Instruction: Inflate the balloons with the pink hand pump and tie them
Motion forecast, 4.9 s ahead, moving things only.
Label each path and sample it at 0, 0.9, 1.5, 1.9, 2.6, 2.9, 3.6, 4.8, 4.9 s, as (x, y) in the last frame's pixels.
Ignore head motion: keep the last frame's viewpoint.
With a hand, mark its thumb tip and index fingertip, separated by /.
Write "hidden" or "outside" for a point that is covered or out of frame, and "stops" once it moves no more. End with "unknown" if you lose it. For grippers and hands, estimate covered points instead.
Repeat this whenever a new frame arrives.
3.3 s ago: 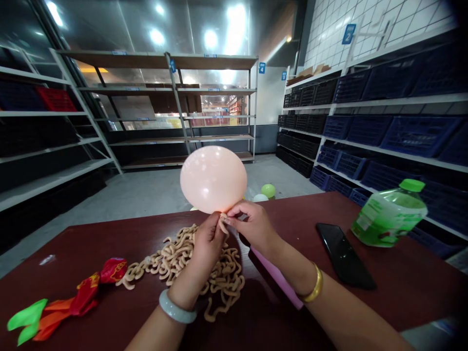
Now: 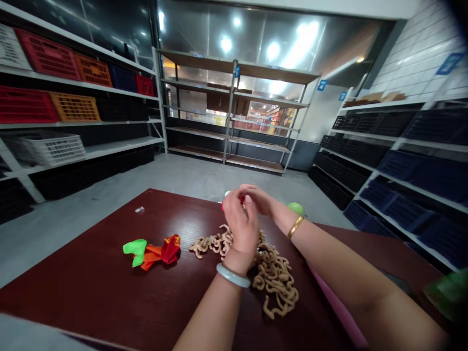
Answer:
red Hello Kitty balloon: (241, 199) (302, 215) (256, 203) (260, 206) (270, 209) (276, 208) (275, 210) (273, 210) (271, 212)
pink hand pump: (335, 304) (335, 304) (322, 259) (319, 261) (315, 264) (317, 262) (306, 243) (318, 267) (317, 267)
left hand: (246, 198)/(245, 189) (292, 221)/(293, 225) (249, 201)/(255, 200) (255, 203)/(260, 204) (270, 207)/(275, 208) (275, 205)/(278, 208) (282, 213)/(278, 213) (278, 207)/(280, 212) (281, 207)/(282, 212)

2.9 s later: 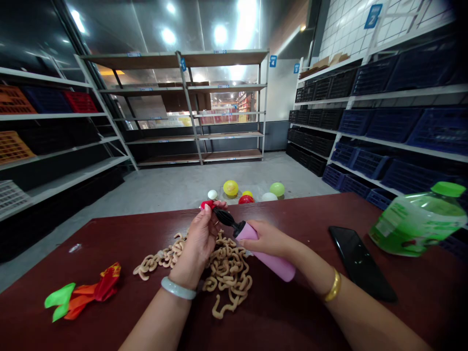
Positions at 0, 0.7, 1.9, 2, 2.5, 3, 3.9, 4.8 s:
red Hello Kitty balloon: (207, 206) (210, 208) (202, 210) (198, 213) (157, 213) (137, 203) (114, 203) (160, 192)
pink hand pump: (260, 248) (250, 231) (259, 253) (259, 253) (222, 236) (233, 235) (242, 234) (233, 235)
left hand: (210, 203)/(217, 204) (221, 208)/(221, 209) (212, 204)/(218, 208) (214, 203)/(220, 208) (167, 197)/(171, 209) (160, 198)/(164, 209) (144, 198)/(150, 209) (180, 198)/(188, 200)
right hand: (240, 244)/(242, 235) (242, 240)/(247, 230) (238, 247)/(237, 241) (237, 248)/(236, 239) (231, 258)/(225, 222) (241, 247)/(232, 220) (258, 238)/(244, 220) (248, 234)/(237, 241)

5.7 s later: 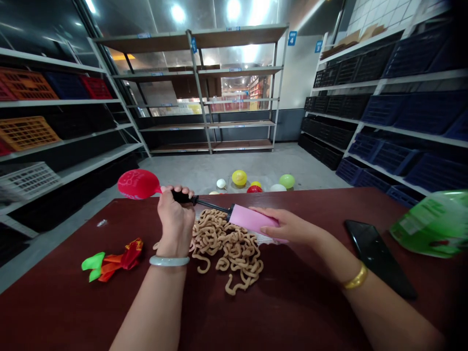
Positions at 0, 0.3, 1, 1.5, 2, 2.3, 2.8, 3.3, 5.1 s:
red Hello Kitty balloon: (139, 184) (175, 181) (156, 187) (146, 182) (191, 184) (155, 178) (187, 189) (150, 195) (149, 194)
pink hand pump: (247, 218) (242, 219) (257, 214) (253, 215) (254, 219) (252, 218) (257, 217) (259, 212) (261, 218)
left hand: (171, 182)/(173, 189) (205, 186)/(205, 194) (197, 187)/(198, 194) (185, 184)/(185, 190) (219, 192)/(219, 199) (189, 185)/(192, 190) (216, 192)/(218, 199) (172, 184)/(180, 189) (179, 186)/(183, 192)
right hand: (259, 231)/(249, 207) (248, 237)/(243, 204) (260, 224)/(268, 215) (257, 225)/(263, 216) (258, 232)/(263, 219) (256, 231)/(261, 219) (262, 229)/(266, 216) (265, 222)/(269, 211) (265, 233)/(267, 219)

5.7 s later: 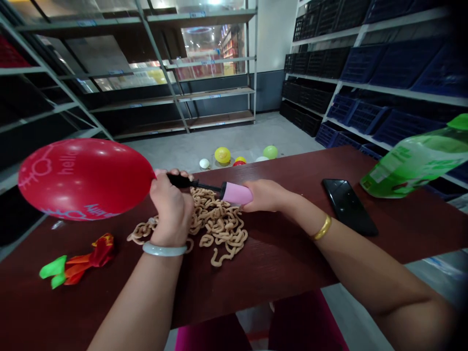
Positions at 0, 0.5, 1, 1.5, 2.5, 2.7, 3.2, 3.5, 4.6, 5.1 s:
red Hello Kitty balloon: (86, 179) (110, 166) (58, 178) (115, 152) (99, 159) (61, 185) (110, 151) (78, 178) (68, 161) (139, 129)
pink hand pump: (236, 194) (236, 196) (240, 190) (235, 194) (234, 194) (238, 193) (235, 195) (237, 193) (242, 195) (251, 210)
left hand: (162, 168)/(165, 173) (185, 172)/(187, 180) (138, 166)/(143, 174) (188, 170)/(191, 180) (178, 169)/(179, 177) (147, 170)/(150, 174) (194, 174)/(192, 181) (161, 170)/(157, 175) (165, 171)/(169, 176) (179, 172)/(178, 179)

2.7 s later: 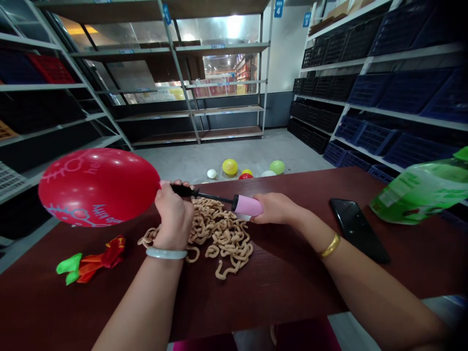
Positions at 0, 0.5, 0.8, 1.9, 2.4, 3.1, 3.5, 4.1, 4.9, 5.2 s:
red Hello Kitty balloon: (99, 187) (143, 161) (114, 182) (108, 167) (167, 143) (155, 136) (140, 147) (198, 151) (222, 160) (221, 160)
pink hand pump: (247, 206) (245, 208) (247, 206) (250, 208) (259, 224) (261, 229) stops
beige curly balloon tie: hidden hidden hidden hidden hidden hidden (215, 199) (220, 187) (234, 182) (229, 185)
left hand: (167, 179)/(170, 182) (209, 185)/(206, 191) (180, 180)/(176, 184) (182, 181)/(185, 185) (195, 182)/(194, 189) (190, 178)/(188, 187) (189, 172)/(188, 181) (225, 188)/(224, 193) (237, 195)/(229, 202) unknown
right hand: (251, 221)/(254, 209) (245, 225)/(250, 211) (250, 222)/(253, 209) (246, 220)/(255, 211) (245, 217)/(259, 213) (215, 209)/(215, 212) (215, 194)/(216, 197) (226, 182)/(228, 185) (239, 171)/(238, 174) (230, 175)/(230, 180)

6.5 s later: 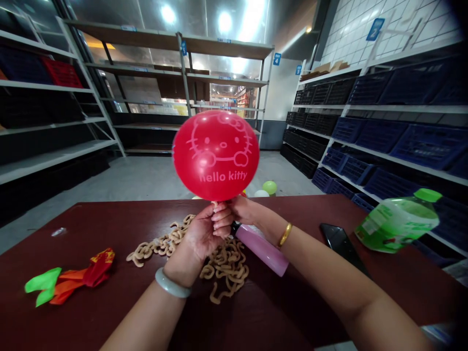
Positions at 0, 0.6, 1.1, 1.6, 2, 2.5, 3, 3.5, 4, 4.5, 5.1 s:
red Hello Kitty balloon: (216, 156) (229, 169) (226, 171) (219, 172) (222, 173) (226, 168) (218, 169) (216, 160) (223, 168) (212, 159) (217, 163)
beige curly balloon tie: (217, 204) (222, 206) (228, 214) (227, 217) (228, 211) (227, 213) (230, 209) stops
left hand: (223, 205)/(214, 212) (228, 204)/(224, 210) (228, 205)/(231, 209) (231, 211)/(233, 214) (227, 208)/(232, 211) (225, 209)/(227, 213) (228, 209)/(230, 216) (228, 206)/(231, 210) stops
right hand: (216, 206)/(212, 210) (227, 208)/(226, 214) (230, 208)/(227, 208) (230, 207)/(228, 210) (233, 204)/(231, 208) (229, 208)/(224, 206) (234, 206)/(232, 209) (232, 204)/(229, 209) (231, 205)/(227, 206) (230, 206)/(228, 208) (230, 203)/(232, 206)

